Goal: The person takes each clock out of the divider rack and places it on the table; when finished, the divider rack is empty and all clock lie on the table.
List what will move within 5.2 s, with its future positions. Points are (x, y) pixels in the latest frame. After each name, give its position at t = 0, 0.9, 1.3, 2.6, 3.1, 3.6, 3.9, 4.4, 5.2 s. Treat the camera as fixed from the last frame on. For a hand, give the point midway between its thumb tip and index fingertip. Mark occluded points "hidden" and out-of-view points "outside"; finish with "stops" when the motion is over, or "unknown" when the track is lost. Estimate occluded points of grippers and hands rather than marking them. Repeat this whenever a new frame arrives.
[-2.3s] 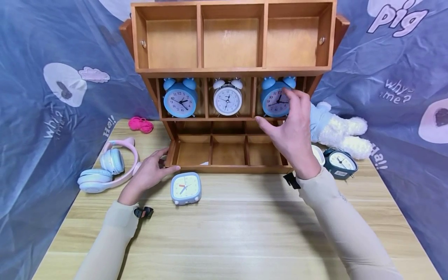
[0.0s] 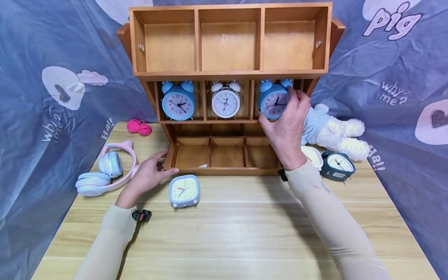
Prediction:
blue twin-bell alarm clock: (276, 102) (276, 102) (275, 102) (263, 121) (257, 130) (248, 145) (242, 156) (235, 172) (226, 189)
right hand: (281, 98) (281, 96) (280, 97) (267, 118) (261, 128) (251, 145) (245, 155) (238, 172) (229, 190)

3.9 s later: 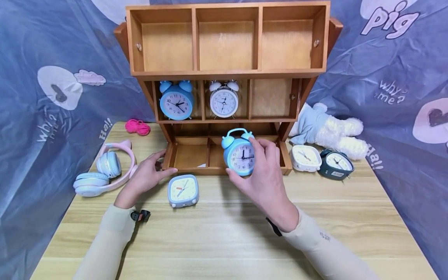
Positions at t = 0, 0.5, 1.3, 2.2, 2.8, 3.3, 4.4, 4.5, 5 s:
blue twin-bell alarm clock: (241, 156) (233, 171) (225, 189) (221, 193) stops
right hand: (243, 155) (236, 171) (227, 190) (222, 195) (221, 195) (221, 195) (224, 175) (225, 170) (228, 143)

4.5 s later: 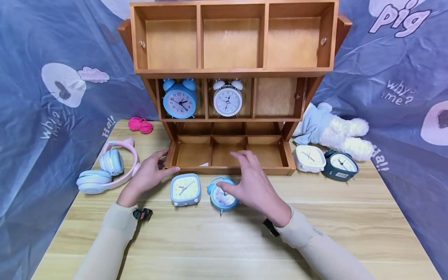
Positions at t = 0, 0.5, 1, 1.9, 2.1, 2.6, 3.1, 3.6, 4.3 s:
right hand: (228, 170) (232, 143) (235, 121) (234, 101) (232, 100) stops

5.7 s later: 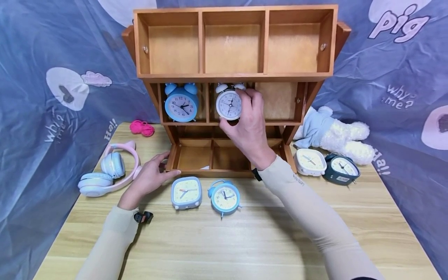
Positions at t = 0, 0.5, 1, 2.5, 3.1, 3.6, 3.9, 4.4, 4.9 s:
white twin-bell alarm clock: (230, 104) (232, 106) (233, 108) (250, 136) (258, 150) (263, 164) (260, 178) (256, 193) (256, 197)
right hand: (233, 102) (235, 104) (236, 107) (255, 137) (264, 152) (270, 167) (265, 180) (261, 195) (260, 199)

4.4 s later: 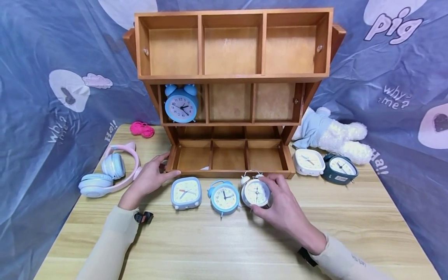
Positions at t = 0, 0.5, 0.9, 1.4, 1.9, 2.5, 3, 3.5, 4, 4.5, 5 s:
right hand: (260, 194) (259, 198) (260, 199) (261, 197) (261, 196) (261, 196) (263, 191) (260, 175) (239, 160) (208, 144) (192, 117)

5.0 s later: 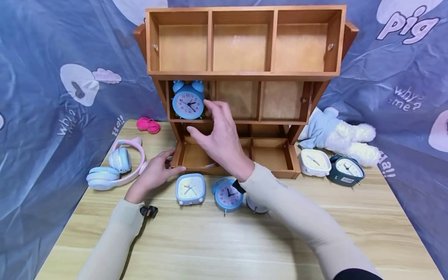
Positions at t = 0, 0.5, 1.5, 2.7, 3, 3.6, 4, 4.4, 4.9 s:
blue twin-bell alarm clock: (188, 102) (187, 102) (188, 103) (186, 102) (186, 102) (185, 104) (186, 105) (187, 105) (190, 111)
right hand: (199, 114) (182, 101) (184, 96) (183, 95) (182, 95) (181, 96) (181, 97) (182, 99) (186, 106)

